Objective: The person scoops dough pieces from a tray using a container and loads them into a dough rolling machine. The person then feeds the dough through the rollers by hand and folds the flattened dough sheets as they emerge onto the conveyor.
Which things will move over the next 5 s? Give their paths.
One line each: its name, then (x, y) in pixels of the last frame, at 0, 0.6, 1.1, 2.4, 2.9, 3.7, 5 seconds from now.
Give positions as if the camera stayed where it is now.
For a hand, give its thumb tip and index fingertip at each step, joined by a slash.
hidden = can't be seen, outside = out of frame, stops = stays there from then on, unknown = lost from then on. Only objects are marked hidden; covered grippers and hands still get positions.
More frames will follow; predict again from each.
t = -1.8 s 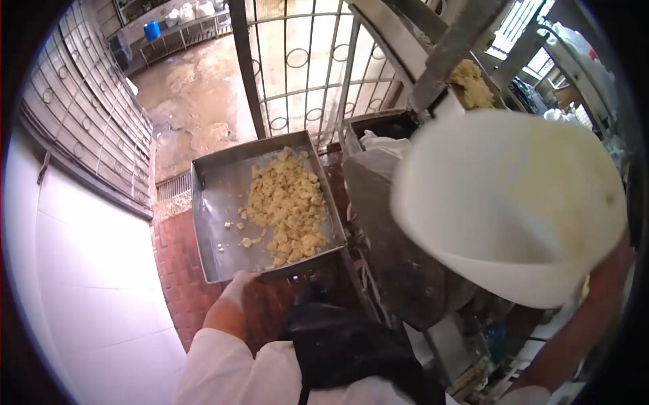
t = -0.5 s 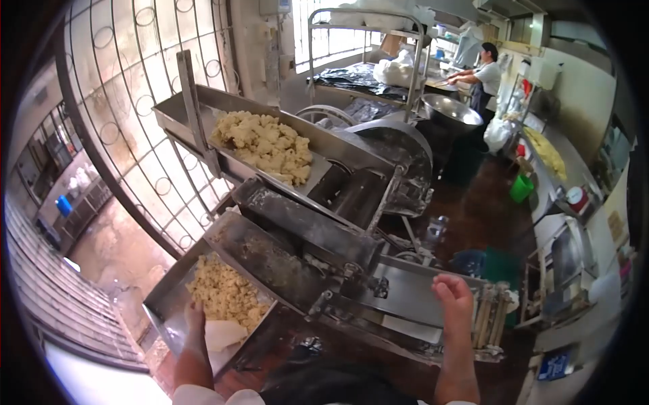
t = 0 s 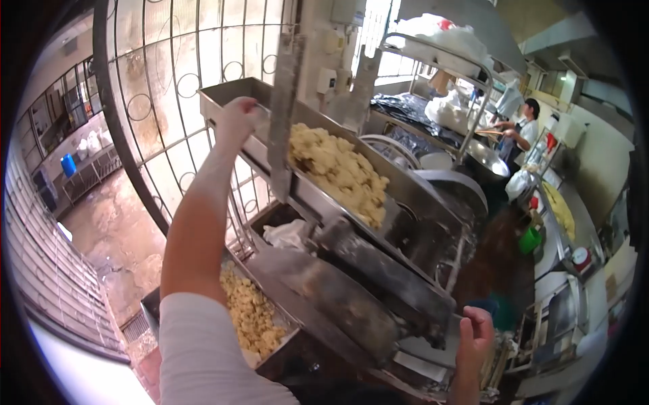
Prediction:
left hand: (251, 109)/(249, 101) (286, 106)/(282, 106) (288, 112)/(283, 112) (209, 77)/(214, 74) (505, 219)/(499, 208) (515, 335)/(516, 308) (265, 107)/(263, 105)
right hand: (463, 318)/(468, 313) (430, 279)/(433, 280) (430, 283)/(433, 285) (437, 286)/(442, 282) (529, 272)/(501, 259) (591, 327)/(589, 321) (449, 301)/(456, 293)

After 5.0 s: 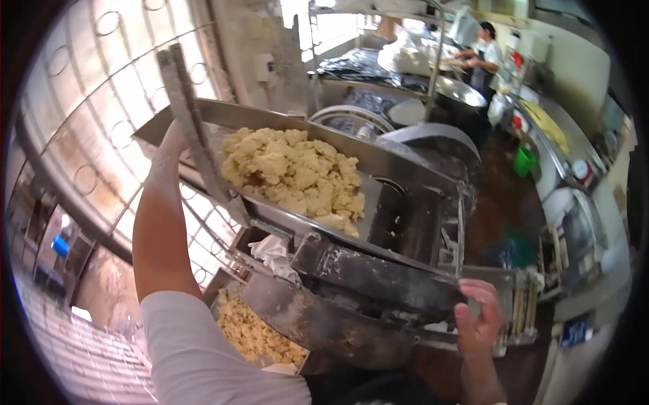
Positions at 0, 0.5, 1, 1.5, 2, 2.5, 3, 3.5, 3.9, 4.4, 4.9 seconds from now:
left hand: (197, 126)/(195, 125) (204, 155)/(201, 153) (231, 132)/(232, 124) (215, 109)/(221, 106) (84, 167)/(84, 154) (412, 292)/(387, 265) (483, 244)/(469, 209) (476, 229)/(464, 196) stops
right hand: (459, 303)/(467, 287) (440, 284)/(447, 279) (442, 288)/(449, 282) (446, 290)/(451, 285) (475, 292)/(484, 269) (481, 321)/(484, 316) (489, 331)/(496, 315) (480, 323)/(482, 319) stops

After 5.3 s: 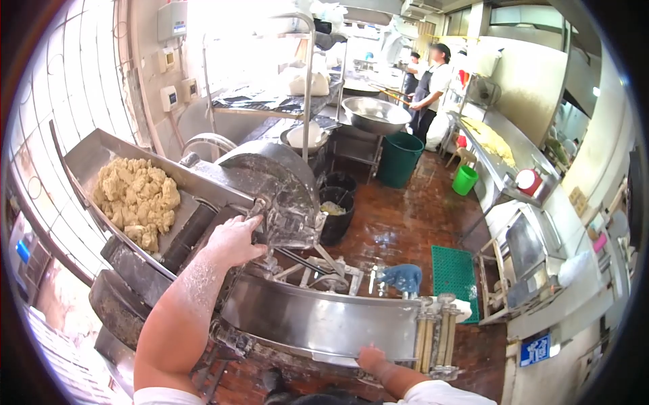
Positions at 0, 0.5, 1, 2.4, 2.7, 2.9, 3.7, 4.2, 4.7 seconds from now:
left hand: (264, 249)/(257, 214) (267, 249)/(259, 215) (263, 249)/(257, 214) (260, 235)/(246, 208) (261, 234)/(249, 206) (257, 234)/(247, 207) (212, 319)/(186, 280) stops
right hand: (360, 356)/(363, 353) (360, 357)/(363, 355) (360, 356)/(363, 352) (414, 387)/(410, 388) (414, 388)/(410, 388) (417, 386)/(414, 387) (358, 375)/(364, 377) (337, 351)/(344, 350) (367, 321)/(368, 326)

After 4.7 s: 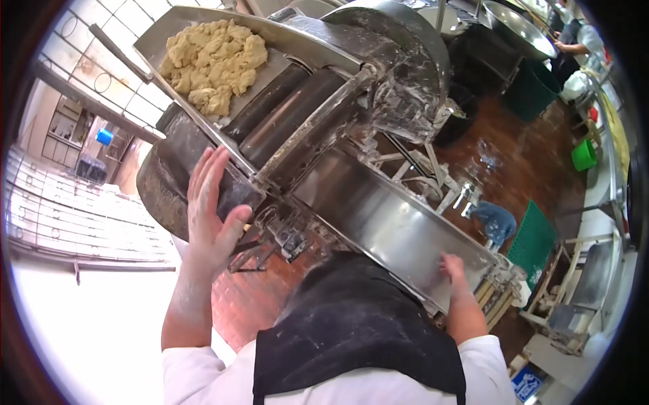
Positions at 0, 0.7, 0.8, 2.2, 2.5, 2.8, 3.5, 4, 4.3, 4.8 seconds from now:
pile of crumbly dough pieces: (213, 63) (213, 63) (213, 63) (240, 75) (240, 74) (241, 74) (248, 69) (233, 59) (235, 57) (244, 68)
left hand: (256, 214)/(228, 158) (216, 271)/(247, 214) (208, 178)/(226, 130) (257, 46)/(243, 41) (243, 47)/(231, 57) (251, 52)/(243, 61) (270, 48)/(253, 51) (309, 65)/(301, 71) (291, 30)/(281, 36) (279, 45)/(275, 49)
right hand: (441, 252)/(440, 256) (428, 258)/(426, 263) (427, 259)/(425, 263) (410, 243)/(409, 249) (403, 236)/(404, 241) (394, 230)/(395, 235) unknown

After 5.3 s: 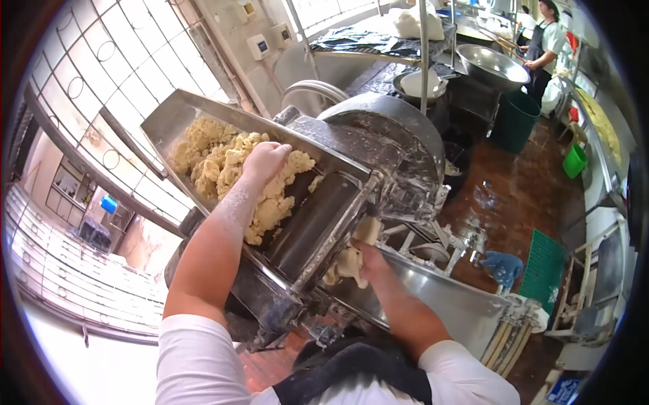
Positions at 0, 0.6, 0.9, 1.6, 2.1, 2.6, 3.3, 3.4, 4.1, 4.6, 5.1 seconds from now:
pile of crumbly dough pieces: (240, 176) (252, 185) (259, 184) (250, 179) (253, 180) (259, 176) (256, 172) (257, 170) (259, 170) (251, 179) (249, 177)
ragged flattened dough sheet: (352, 255) (385, 265) (397, 276) (430, 310) (442, 311) stops
long flattened dough sheet: hidden hidden hidden hidden hidden hidden hidden hidden hidden (350, 260) (364, 266)
left hand: (289, 146)/(284, 160) (290, 153)/(273, 153) (277, 153)/(247, 133) (248, 128)/(234, 128) (291, 179)/(283, 182) (300, 179)/(294, 184) (305, 180)/(295, 195) (308, 180)/(297, 196) (313, 176)/(304, 192) (296, 165)/(289, 167) (312, 178)/(303, 180)
right hand: (354, 239)/(347, 240) (397, 275)/(392, 275) (417, 292)/(415, 290) (459, 319)/(461, 318) (451, 285)/(457, 279) (418, 266)/(419, 262) (349, 220)/(326, 226) (343, 215)/(320, 218) (331, 214)/(315, 217) (353, 247)/(351, 246) (386, 268)/(385, 265)

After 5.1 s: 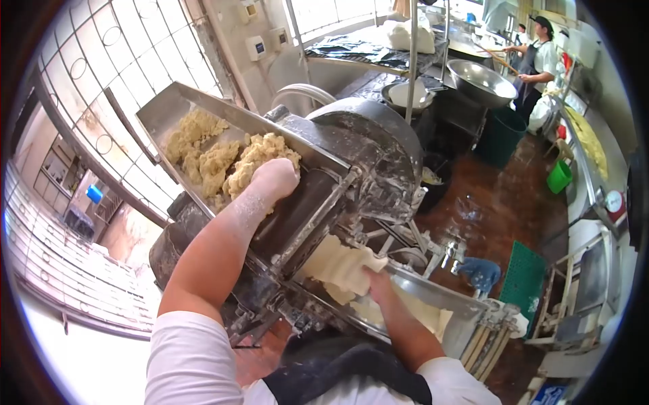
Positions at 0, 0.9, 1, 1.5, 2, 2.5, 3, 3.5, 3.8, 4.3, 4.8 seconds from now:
pile of crumbly dough pieces: (238, 167) (253, 178) (249, 177) (241, 174) (248, 172) (234, 178) (245, 167) (245, 160) (239, 177) (246, 183) (242, 169)
long flattened dough sheet: (343, 265) (363, 288) (367, 291) (376, 300) stops
left hand: (297, 172)/(287, 173) (269, 162)/(263, 156) (264, 162)/(257, 153) (235, 157)/(232, 135) (252, 184)/(240, 193) (245, 162)/(231, 142) (245, 177)/(235, 181) (281, 158)/(276, 167) (256, 156)/(243, 139) (271, 159)/(262, 160) (293, 167)/(283, 162)
right hand: (363, 265)/(362, 262) (423, 308)/(425, 307) (430, 310)/(431, 309) (450, 327)/(453, 324) (466, 319)/(469, 319) (447, 305)/(448, 304) (453, 315)/(452, 316) (430, 292)/(429, 292) (403, 280)/(402, 280) (399, 285)/(397, 287) (345, 240)/(337, 243)

